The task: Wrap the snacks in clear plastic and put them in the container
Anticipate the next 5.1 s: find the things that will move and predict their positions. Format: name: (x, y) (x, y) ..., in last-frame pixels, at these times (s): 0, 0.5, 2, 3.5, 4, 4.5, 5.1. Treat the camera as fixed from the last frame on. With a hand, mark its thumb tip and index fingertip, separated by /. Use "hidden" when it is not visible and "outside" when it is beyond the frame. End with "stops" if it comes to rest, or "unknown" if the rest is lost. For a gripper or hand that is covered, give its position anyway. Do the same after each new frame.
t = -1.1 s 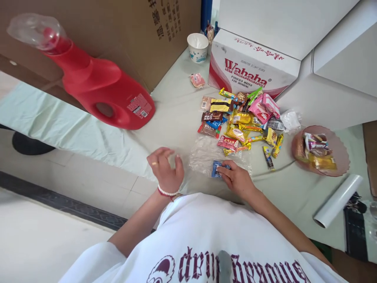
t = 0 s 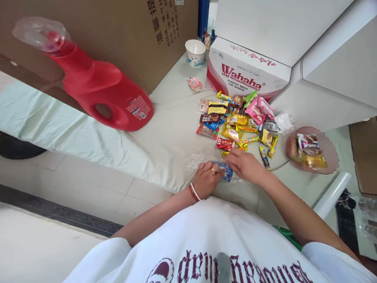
blue snack packets: (226, 171) (218, 169) (226, 167) (300, 147) (302, 148) stops
clear plastic wrap sheet: (218, 165) (211, 169) (230, 169) (300, 147) (302, 148) stops
clear plastic wrap sheet: (285, 123) (285, 123) (285, 123) (285, 123) (283, 122) (256, 154) (242, 166)
left hand: (219, 174)/(225, 172) (184, 157)/(187, 151) (226, 172)/(224, 159) unknown
right hand: (227, 163)/(224, 165) (227, 182)/(212, 175) (238, 174)/(234, 171) (302, 150)/(304, 150) (292, 136)/(288, 131) (264, 153)/(265, 158) (243, 164)/(243, 167)

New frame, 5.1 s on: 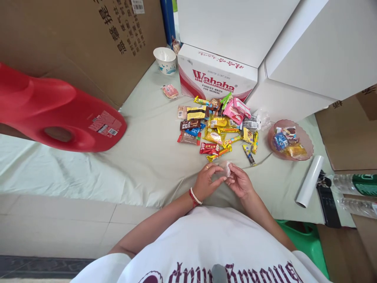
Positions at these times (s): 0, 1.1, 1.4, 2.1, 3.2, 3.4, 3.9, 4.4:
clear plastic wrap sheet: (227, 168) (219, 174) (218, 173) (205, 165) (216, 176) (214, 182) (214, 178) (218, 177)
left hand: (225, 176)/(224, 173) (204, 169)/(201, 169) (210, 172)/(210, 174) (183, 162)/(181, 164) (213, 174)/(212, 177) (208, 169)/(207, 174) (204, 178)/(209, 177) (217, 165)/(214, 169)
right hand: (228, 166)/(230, 169) (236, 173)/(233, 167) (233, 170)/(231, 167) (235, 171)/(233, 169) (215, 171)/(216, 170) (215, 170)/(215, 173) (222, 170)/(221, 171) (224, 168)/(221, 168)

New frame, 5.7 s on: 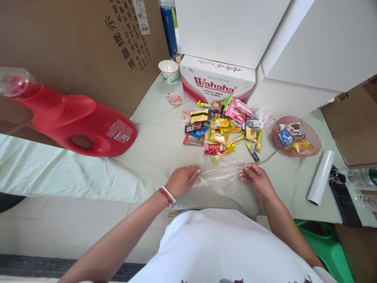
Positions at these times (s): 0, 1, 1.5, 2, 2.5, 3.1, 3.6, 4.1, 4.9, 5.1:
clear plastic wrap sheet: (219, 175) (210, 188) (222, 184) (217, 182) (218, 185) (220, 186) (216, 190) (211, 191) (213, 189) (214, 188)
pink snack packets: (239, 111) (239, 111) (239, 111) (239, 111) (238, 110) (237, 118) (232, 166) (208, 178) (212, 182) (216, 182)
left hand: (198, 174)/(200, 175) (194, 198)/(201, 172) (199, 176)/(202, 168) (204, 188)/(200, 167) (207, 196)/(201, 168) (209, 197)/(199, 166) (203, 196)/(193, 169) (202, 197)/(191, 170) (193, 201)/(201, 191) (184, 203)/(195, 189)
right hand: (244, 166)/(244, 169) (229, 188)/(222, 184) (195, 197)/(191, 182) (251, 139)/(250, 135) (236, 116)/(244, 103) (228, 133)/(235, 121) (233, 175)/(236, 158) (212, 189)/(208, 168) (219, 192)/(216, 174) (229, 211)/(225, 194)

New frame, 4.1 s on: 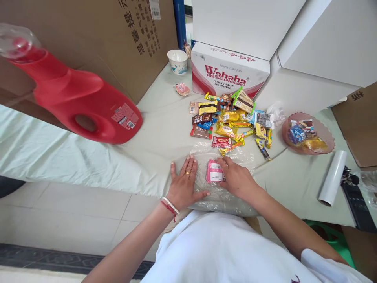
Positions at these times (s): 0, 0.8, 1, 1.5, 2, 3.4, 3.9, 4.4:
clear plastic wrap sheet: (218, 185) (221, 182) (222, 181) (220, 173) (214, 169) (216, 172) (218, 175) (220, 178)
pink snack packets: (215, 171) (220, 174) (224, 175) (224, 175) (224, 175) (223, 174) (221, 176) (222, 178)
left hand: (208, 190)/(197, 162) (199, 194)/(209, 184) (190, 195)/(201, 181) (194, 180)/(193, 185) unknown
right hand: (220, 182)/(216, 161) (228, 185)/(224, 166) (238, 206)/(234, 188) (246, 181)/(242, 184) (239, 170)/(239, 173) (232, 182)/(219, 177) (234, 182)/(220, 177) (230, 196)/(221, 185)

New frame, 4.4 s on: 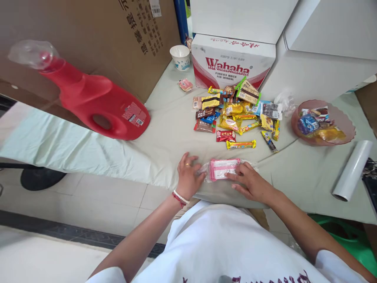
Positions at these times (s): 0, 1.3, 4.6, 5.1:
clear plastic wrap sheet: hidden (285, 98) (285, 98) (295, 97)
left hand: (204, 171)/(202, 169) (219, 165)/(220, 155) (173, 173)/(173, 170) (172, 173)/(173, 171)
right hand: (233, 186)/(224, 175) (226, 161)/(223, 162) (291, 99)/(295, 99) (301, 90)/(304, 91)

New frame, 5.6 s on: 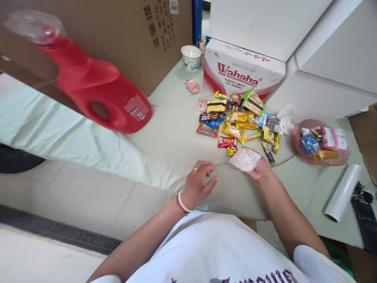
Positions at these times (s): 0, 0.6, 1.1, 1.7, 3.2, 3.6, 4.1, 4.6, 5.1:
clear plastic wrap sheet: (244, 160) (230, 164) (226, 172) (231, 167) (222, 158) (202, 164) (219, 176) (215, 179) (224, 174)
left hand: (216, 177)/(217, 169) (219, 166)/(216, 171) (228, 177)/(224, 178) (217, 167)/(212, 169) (194, 157)/(195, 161) (192, 158)/(194, 162) (196, 162)/(199, 164) (201, 176)/(211, 175) (202, 157)/(201, 162)
right hand: (236, 153)/(237, 156) (243, 165)/(241, 165) (228, 173)/(227, 174) (247, 177)/(246, 178) (255, 154)/(250, 152) (213, 156)/(210, 156) (222, 198)/(215, 196) (222, 170)/(217, 170) (241, 194)/(233, 192)

